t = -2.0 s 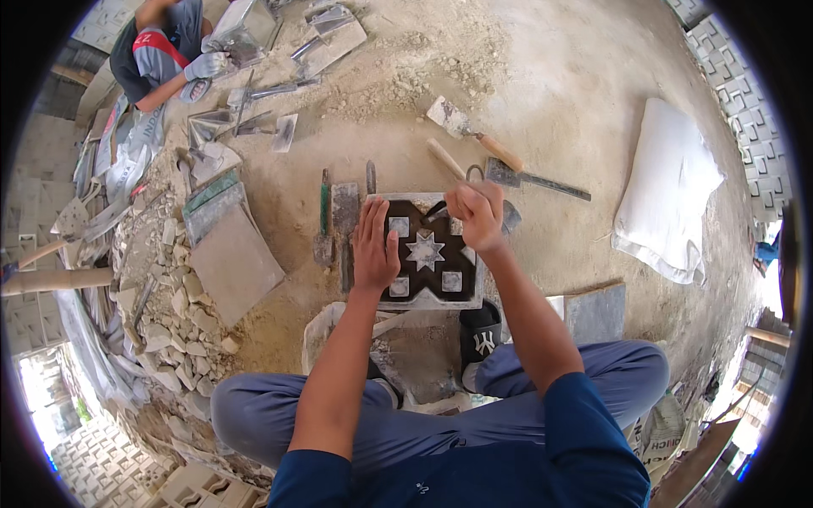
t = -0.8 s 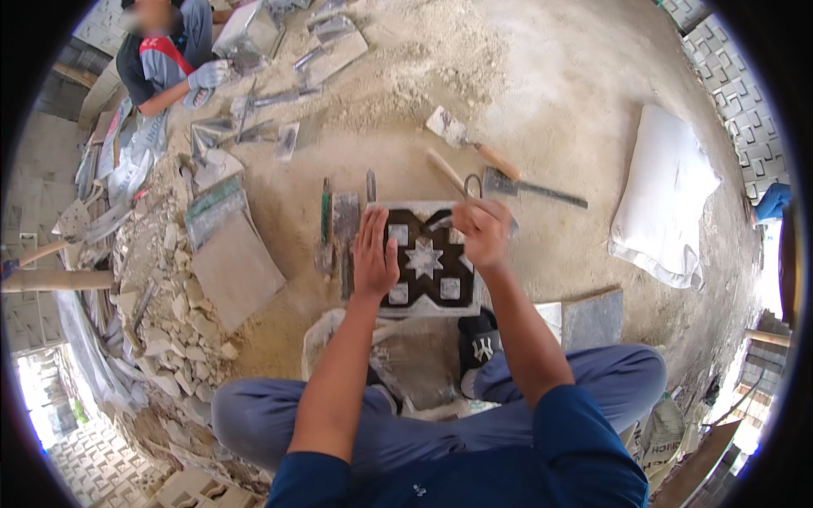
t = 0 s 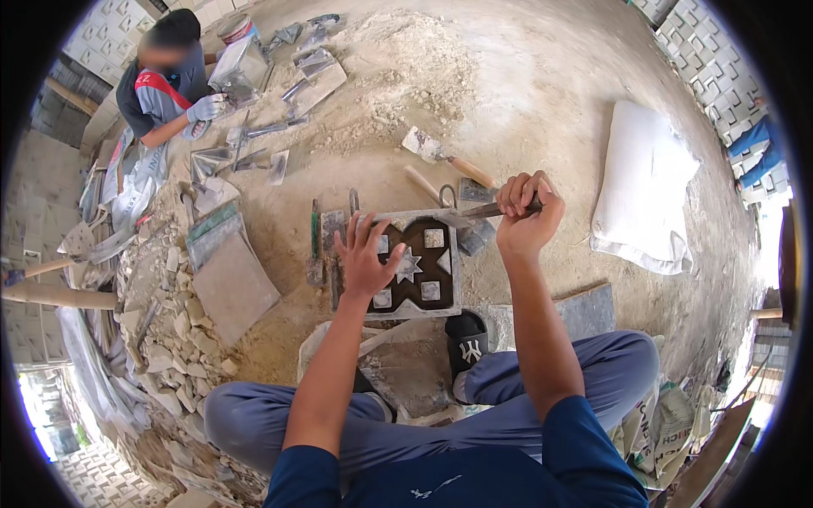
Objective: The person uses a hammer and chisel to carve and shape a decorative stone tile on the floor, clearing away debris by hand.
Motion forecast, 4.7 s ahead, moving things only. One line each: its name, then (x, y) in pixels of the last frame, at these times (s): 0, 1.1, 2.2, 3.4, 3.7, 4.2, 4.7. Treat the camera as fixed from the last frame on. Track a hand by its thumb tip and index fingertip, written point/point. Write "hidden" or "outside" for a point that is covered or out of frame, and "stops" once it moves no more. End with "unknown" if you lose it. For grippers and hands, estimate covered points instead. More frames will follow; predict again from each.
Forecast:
metal chisel-like hand tool: (489, 211) (460, 217) (451, 214) (452, 219) (457, 215) (453, 216) (456, 205)
left hand: (398, 246)/(388, 219) (425, 253)/(427, 231) stops
right hand: (542, 182)/(528, 206) (482, 186)/(475, 193) (464, 182)/(464, 187) (446, 188)/(450, 186) (462, 183)/(459, 190) (452, 196)/(453, 197) (446, 198)/(450, 199)

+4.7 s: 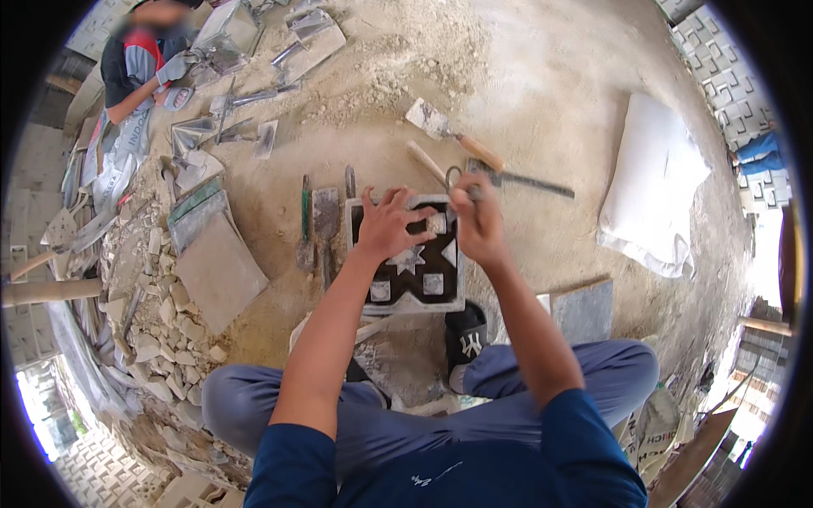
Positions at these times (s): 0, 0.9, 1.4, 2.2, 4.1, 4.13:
metal chisel-like hand tool: (467, 197) (461, 190) (456, 186) (461, 186) (447, 197) (449, 197)
left hand: (428, 237)/(428, 213) (426, 238)/(426, 215) (426, 235)/(423, 210) (425, 225)/(417, 183) (422, 242)/(431, 219) (422, 242)/(431, 220)
right hand: (457, 188)/(460, 189) (448, 191)/(451, 185) (446, 193)/(452, 185) (452, 196)/(457, 189) (493, 190)/(475, 220) (501, 192)/(479, 222)

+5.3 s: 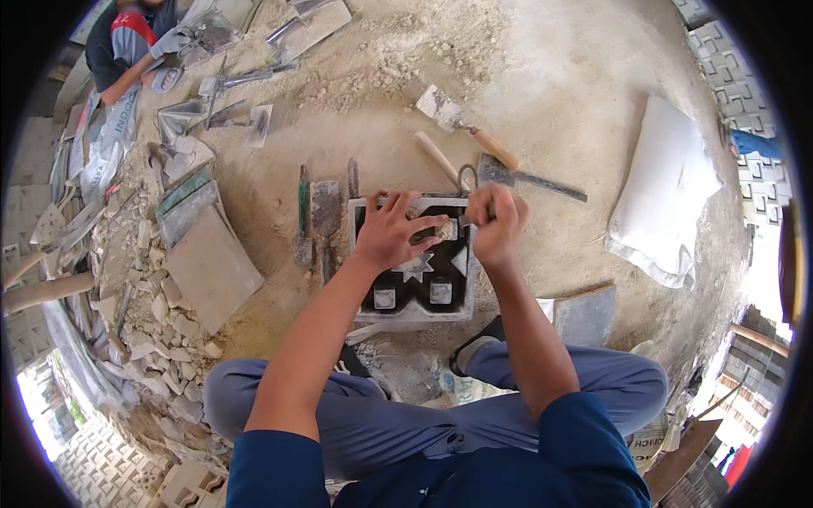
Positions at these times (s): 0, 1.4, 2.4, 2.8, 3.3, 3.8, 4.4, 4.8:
metal chisel-like hand tool: (464, 220) (476, 222) (467, 219) (464, 213) (467, 221) (470, 219) (535, 237) (509, 243)
right hand: (509, 182)/(486, 215) (519, 188)/(491, 217) (473, 176)/(465, 206) (494, 170)/(477, 207) (495, 174)/(481, 212) (504, 177)/(483, 211) (634, 210)/(577, 248) (586, 211)/(546, 248)

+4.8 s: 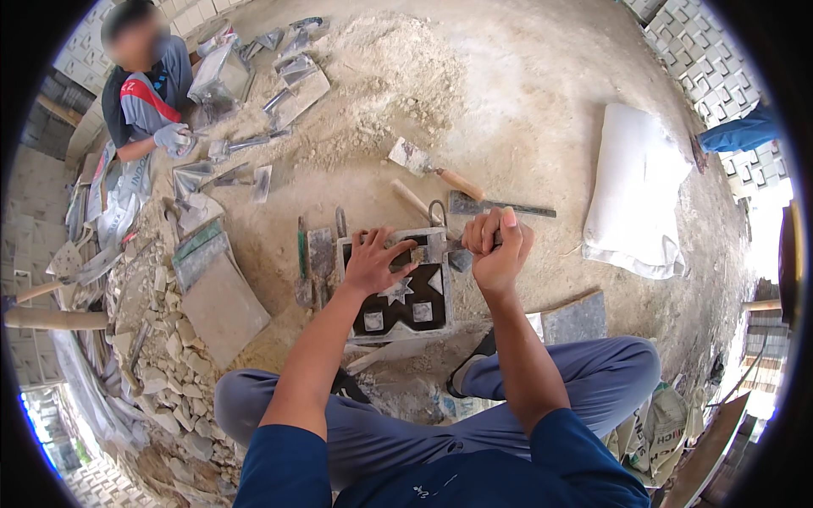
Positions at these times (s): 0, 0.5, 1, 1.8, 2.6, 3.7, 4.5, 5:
metal chisel-like hand tool: (456, 245) (432, 250) (427, 248) (440, 244) (436, 244) (425, 246) (433, 244) (439, 232)
left hand: (413, 267)/(411, 244) (413, 265)/(413, 244) (415, 270)/(416, 250) (414, 266)/(415, 247) (415, 267)/(416, 248) (413, 267)/(413, 248) (381, 235)/(381, 227) (407, 258)/(397, 236)
right hand: (512, 205)/(491, 246) (440, 211)/(439, 243) (440, 214)/(442, 247) (458, 203)/(449, 236) (453, 203)/(450, 240) (436, 206)/(436, 237) (474, 219)/(467, 256) (486, 189)/(478, 234)

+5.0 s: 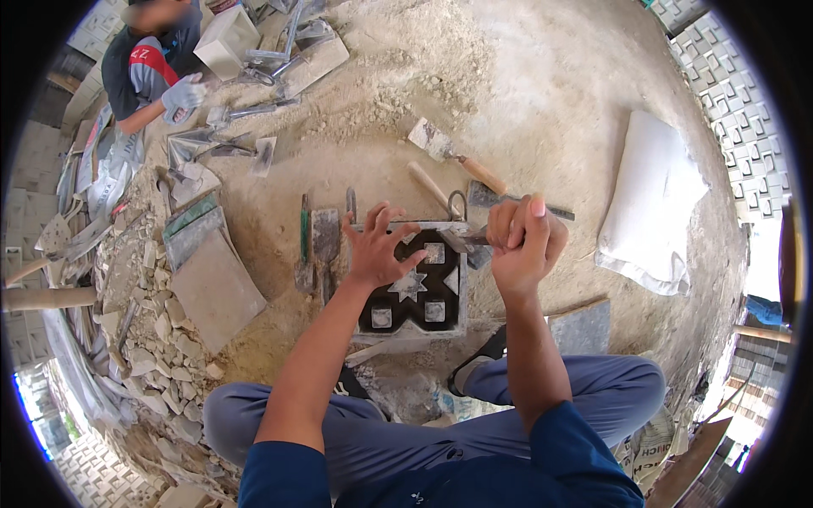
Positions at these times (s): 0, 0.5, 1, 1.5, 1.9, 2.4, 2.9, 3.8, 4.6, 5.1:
metal chisel-like hand tool: (476, 239) (458, 235) (435, 233) (432, 233) (438, 231) (434, 234) (430, 232) (445, 232) (440, 229) (433, 232)
left hand: (421, 250)/(413, 226) (432, 259)/(413, 219) (435, 263)/(412, 221) (435, 257)/(411, 217) stops
right hand: (537, 198)/(518, 245) (505, 208)/(502, 249) (465, 219)/(470, 249) (457, 207)/(461, 237) (462, 202)/(467, 234) (464, 215)/(468, 241) (462, 217)/(467, 243) (463, 211)/(468, 239) (456, 206)/(457, 237) (450, 211)/(454, 240)

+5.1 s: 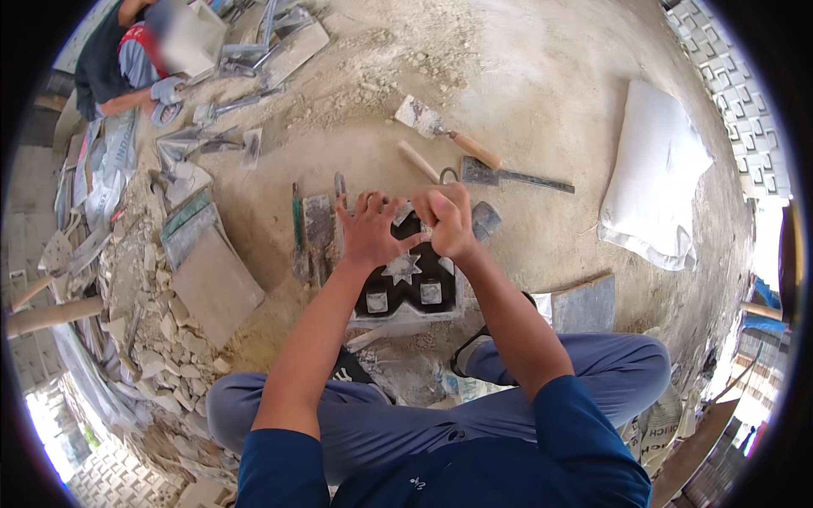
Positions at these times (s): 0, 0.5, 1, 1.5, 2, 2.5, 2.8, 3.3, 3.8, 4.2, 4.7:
metal chisel-like hand tool: (417, 216) (425, 214) (420, 224) (442, 212) (414, 231) (411, 229) (406, 231) (406, 229) (410, 225) (415, 229) (403, 233)
left hand: (422, 241)/(397, 203) (425, 240)/(398, 204) (424, 241)/(398, 204) (425, 242)/(399, 204) (427, 245)/(402, 201) (425, 242)/(401, 200) (424, 250)/(400, 203) (417, 270)/(404, 199) (414, 270)/(394, 194) stops
right hand: (432, 193)/(440, 222) (442, 195)/(446, 219) (441, 211)/(449, 232) (450, 185)/(443, 214) (452, 213)/(448, 238) (437, 196)/(438, 223) (437, 207)/(436, 231) (450, 195)/(444, 229) (446, 196)/(444, 226) (458, 206)/(447, 234) (433, 198)/(430, 228)

